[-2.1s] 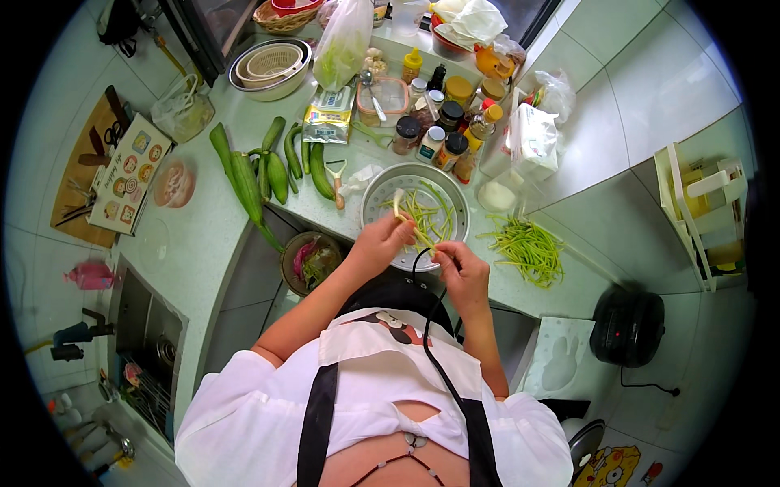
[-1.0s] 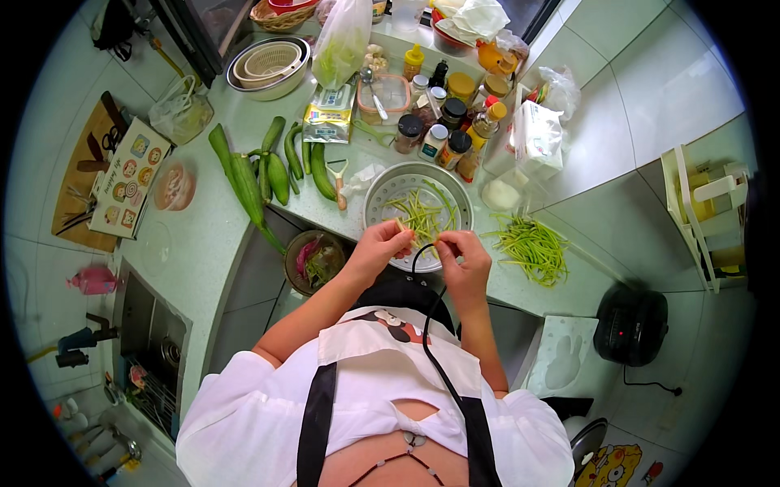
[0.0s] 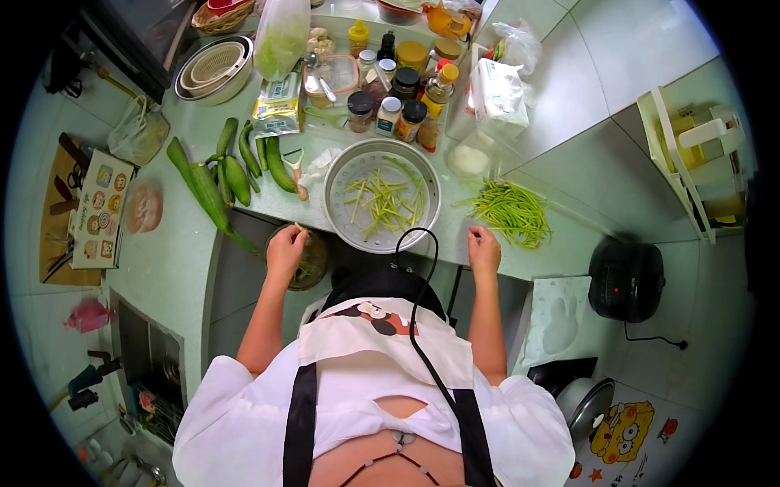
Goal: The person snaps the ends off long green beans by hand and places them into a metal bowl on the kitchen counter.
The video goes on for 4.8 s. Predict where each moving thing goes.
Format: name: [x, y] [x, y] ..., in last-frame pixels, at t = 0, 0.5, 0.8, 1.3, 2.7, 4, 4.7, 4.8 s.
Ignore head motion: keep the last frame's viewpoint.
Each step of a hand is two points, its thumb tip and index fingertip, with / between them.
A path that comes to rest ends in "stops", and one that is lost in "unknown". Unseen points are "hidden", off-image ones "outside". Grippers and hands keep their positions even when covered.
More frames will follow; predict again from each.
long green bean: hidden [471, 202] [469, 189] [424, 179] [383, 203] [371, 217] [382, 222] [394, 221]
left hand: [303, 232]/[299, 235] [321, 225]/[318, 228] [323, 225]/[322, 221] [316, 212]/[311, 216] [341, 211]/[343, 200] [351, 206]/[360, 201] [360, 212]/[360, 207] [372, 228]/[367, 223]
right hand: [469, 234]/[471, 229] [480, 214]/[477, 204] [479, 199]/[481, 192] [477, 191]/[474, 182] [417, 220]/[418, 213] [398, 237]/[400, 229] [399, 234]/[402, 228] [414, 216]/[417, 213]

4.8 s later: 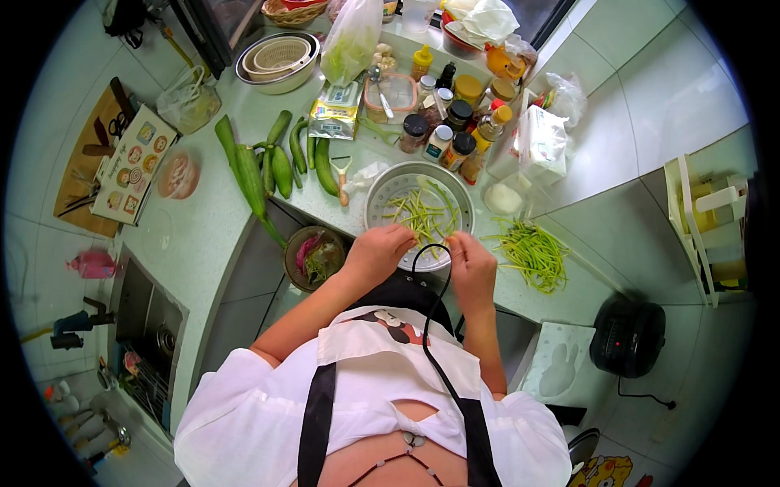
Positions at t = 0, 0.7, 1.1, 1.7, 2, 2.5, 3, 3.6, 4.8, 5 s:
long green bean: [433, 241] [497, 217] [479, 223] [455, 247] [434, 238] [419, 245] [421, 245] [427, 249] [447, 246] [451, 247]
left hand: [411, 243]/[407, 239] [312, 258]/[302, 260] [375, 234]/[373, 229] [411, 251]/[412, 244] [391, 215]/[392, 207] [396, 205]/[404, 200] [406, 218]/[408, 213] [402, 222]/[405, 224] [411, 233]/[401, 236] [422, 249]/[415, 248]
right hand: [453, 240]/[454, 238] [494, 224]/[483, 217] [477, 225]/[467, 221] [470, 234]/[460, 234] [445, 248]/[444, 243] [422, 260]/[422, 251] [429, 259]/[430, 251] [432, 259]/[432, 251] [450, 246]/[451, 244] [444, 241]/[446, 238]

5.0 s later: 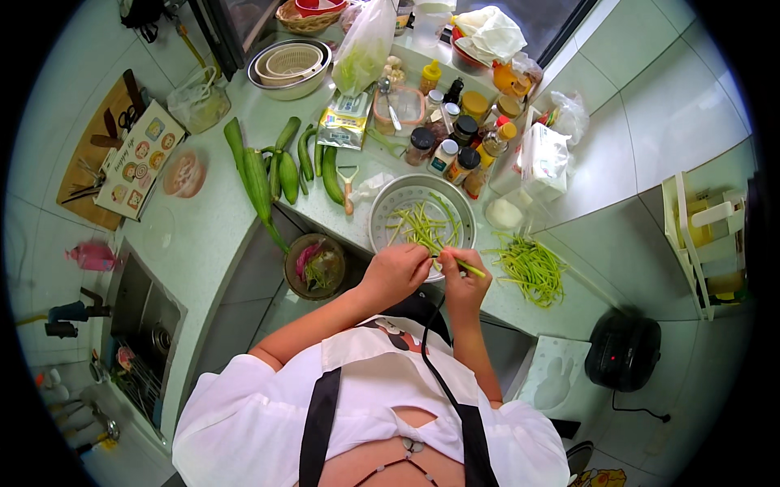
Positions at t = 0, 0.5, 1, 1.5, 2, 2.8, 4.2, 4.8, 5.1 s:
long green bean: [453, 258] [439, 236] hidden hidden hidden hidden hidden hidden hidden
long green bean: hidden hidden hidden [499, 264] [441, 233] [432, 229] [434, 239] [427, 245] [431, 246]
left hand: [425, 259]/[419, 258] [325, 258]/[313, 262] [342, 251]/[332, 255] [376, 251]/[371, 250] [421, 257]/[419, 247] [396, 229]/[401, 220] [410, 226]/[410, 228] [423, 234]/[416, 214] [424, 234]/[421, 226]
right hand: [446, 253]/[449, 250] [446, 241]/[453, 230] [500, 287]/[500, 275] [497, 265]/[500, 250] [435, 257]/[448, 213] [458, 247]/[461, 239] [451, 259]/[456, 251] [444, 264]/[447, 259] [447, 264]/[450, 259]

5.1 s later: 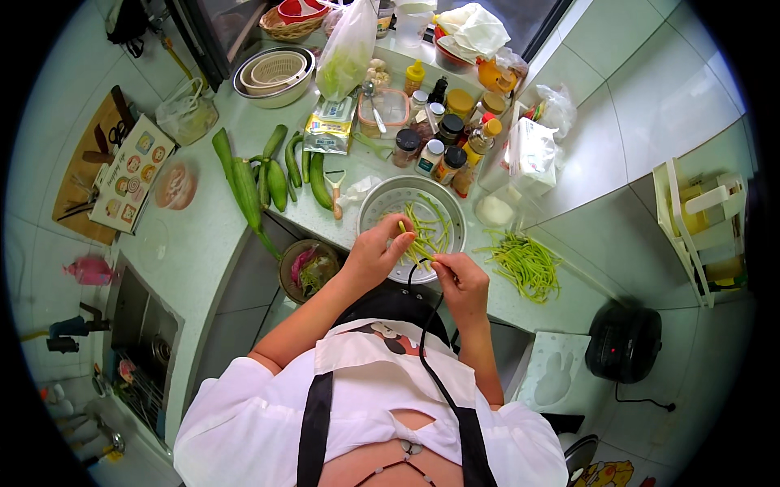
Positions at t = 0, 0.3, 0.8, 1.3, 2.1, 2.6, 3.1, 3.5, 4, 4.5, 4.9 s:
long green bean: [418, 247] [421, 252] [426, 261] [426, 252] [414, 236] [423, 239] [486, 234] [486, 238] [478, 238] [461, 247] [433, 239]
left hand: [410, 236]/[407, 228] [410, 234]/[407, 235] [417, 240]/[405, 249] [414, 241]/[408, 242] [397, 262]/[390, 260] [396, 267]/[392, 261] [309, 268]/[302, 268] [300, 277]/[293, 276] [347, 247]/[343, 243] [421, 258]/[419, 251] [404, 228]/[409, 226]
right hand: [435, 264]/[438, 260] [436, 268]/[440, 263] [442, 273]/[445, 270] [444, 267]/[447, 261] [435, 241]/[435, 235] [444, 233]/[445, 230] [494, 231]/[493, 229] [497, 234]/[497, 232] [483, 237]/[482, 237] [472, 241]/[471, 239] [453, 262]/[452, 260]

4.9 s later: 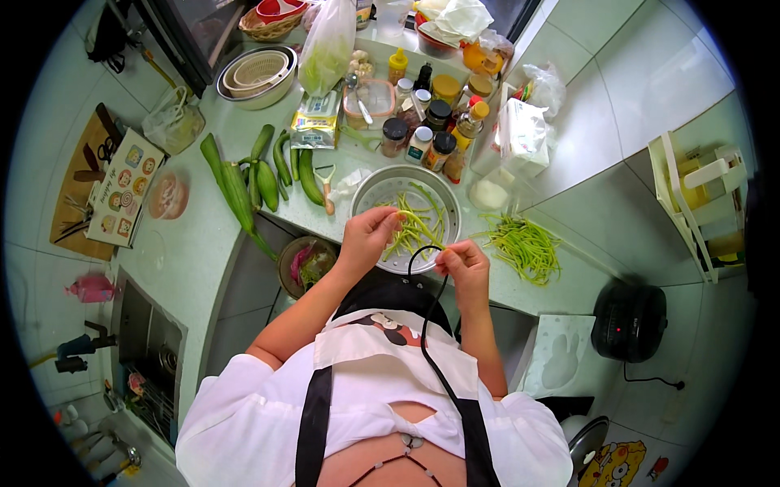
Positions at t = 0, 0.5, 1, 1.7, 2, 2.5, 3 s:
long green bean: [425, 228] [414, 242] [426, 243] [433, 219] [424, 223] hidden hidden
left hand: [395, 219]/[401, 217] [409, 228]/[408, 214] [411, 237]/[413, 234] [331, 266]/[332, 260] [295, 264]/[293, 260] [304, 261]/[299, 255] [327, 259]/[327, 255]
right hand: [448, 250]/[446, 249] [430, 259]/[433, 254] [441, 254]/[443, 253] [459, 231]/[457, 231] [443, 229]/[444, 222] [500, 267]/[501, 264] [502, 239]/[499, 235]

